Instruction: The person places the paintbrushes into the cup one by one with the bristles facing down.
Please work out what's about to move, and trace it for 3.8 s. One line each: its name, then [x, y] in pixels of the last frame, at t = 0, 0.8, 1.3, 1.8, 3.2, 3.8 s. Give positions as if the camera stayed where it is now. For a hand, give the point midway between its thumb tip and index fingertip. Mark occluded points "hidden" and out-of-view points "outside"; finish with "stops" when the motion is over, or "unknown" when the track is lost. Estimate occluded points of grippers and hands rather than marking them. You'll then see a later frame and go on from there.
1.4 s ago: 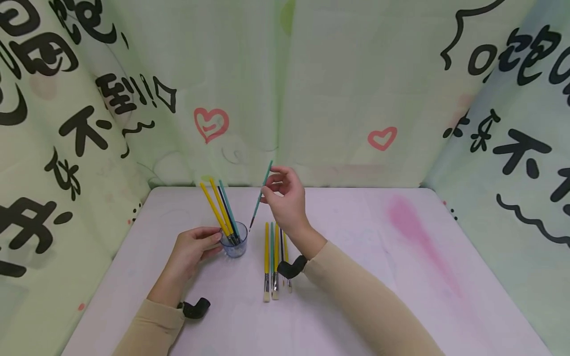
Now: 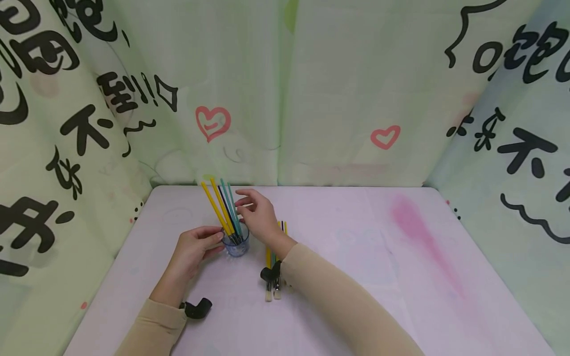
thin yellow paintbrush: [286, 228] [286, 228] [286, 228] [286, 228] [290, 256] [295, 253]
right hand: [245, 198] [264, 203] [273, 209] [283, 214] [298, 233] [297, 232]

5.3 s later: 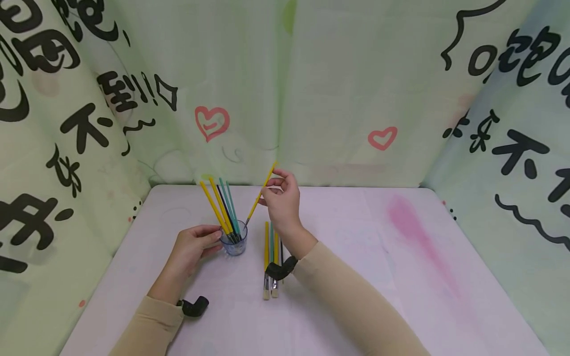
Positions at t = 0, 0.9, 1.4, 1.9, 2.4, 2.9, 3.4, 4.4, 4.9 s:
thin yellow paintbrush: [260, 196] [238, 210] stops
right hand: [275, 180] [247, 195] [251, 200] [263, 202] [277, 207] [288, 214] [289, 231] [292, 233] [294, 226]

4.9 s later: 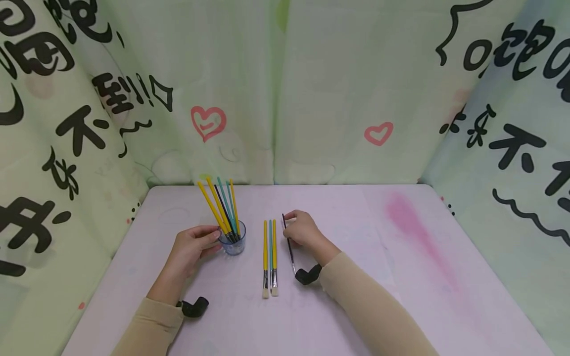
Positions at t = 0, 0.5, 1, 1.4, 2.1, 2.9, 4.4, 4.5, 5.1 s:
thin black paintbrush: [289, 246] [278, 220] [256, 197] [243, 203] [235, 214] stops
right hand: [293, 225] [287, 203] [270, 182] [255, 187] [243, 197] [260, 202] [282, 232] stops

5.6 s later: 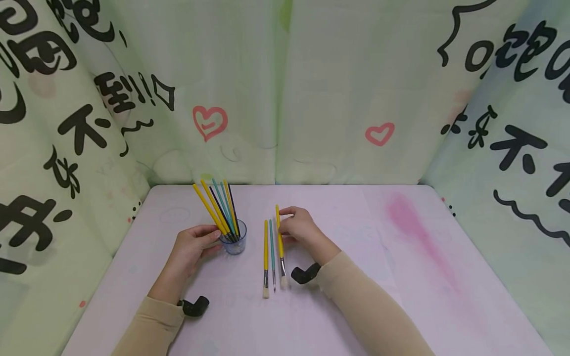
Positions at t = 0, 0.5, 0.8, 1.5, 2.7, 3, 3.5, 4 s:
wide yellow paintbrush: [281, 246] [267, 210] [255, 195] [240, 206] [234, 209] stops
right hand: [286, 219] [282, 187] [272, 175] [249, 188] [265, 203] [273, 210] [281, 224] [279, 232]

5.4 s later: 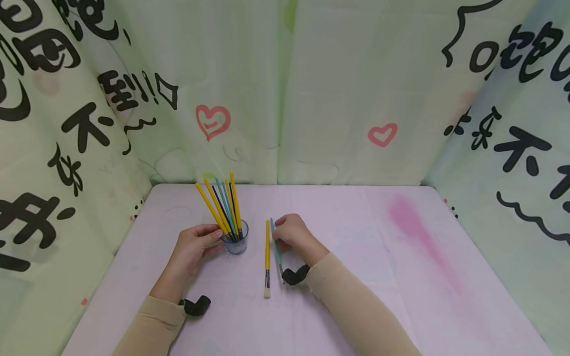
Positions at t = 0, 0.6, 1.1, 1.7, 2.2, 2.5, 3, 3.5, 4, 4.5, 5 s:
long teal paintbrush: [277, 253] [273, 232] [258, 193] [242, 206] stops
wide yellow paintbrush: [267, 258] [267, 258] [267, 258] [267, 258] [267, 258] [267, 258] [267, 258] [267, 258] [267, 258] [274, 257] [272, 246]
right hand: [282, 231] [281, 209] [271, 178] [251, 191] [253, 197] [264, 201] [274, 211] [276, 228] [274, 231] [279, 229] [279, 214]

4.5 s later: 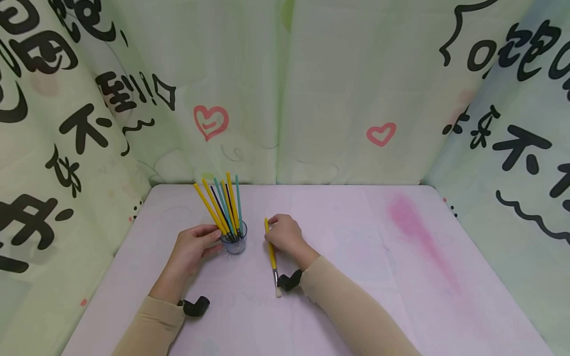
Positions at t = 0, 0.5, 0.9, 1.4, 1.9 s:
wide yellow paintbrush: [273, 257] [271, 246] [264, 213] [252, 202] [244, 208]
right hand: [278, 229] [278, 214] [281, 187] [268, 180] [255, 189]

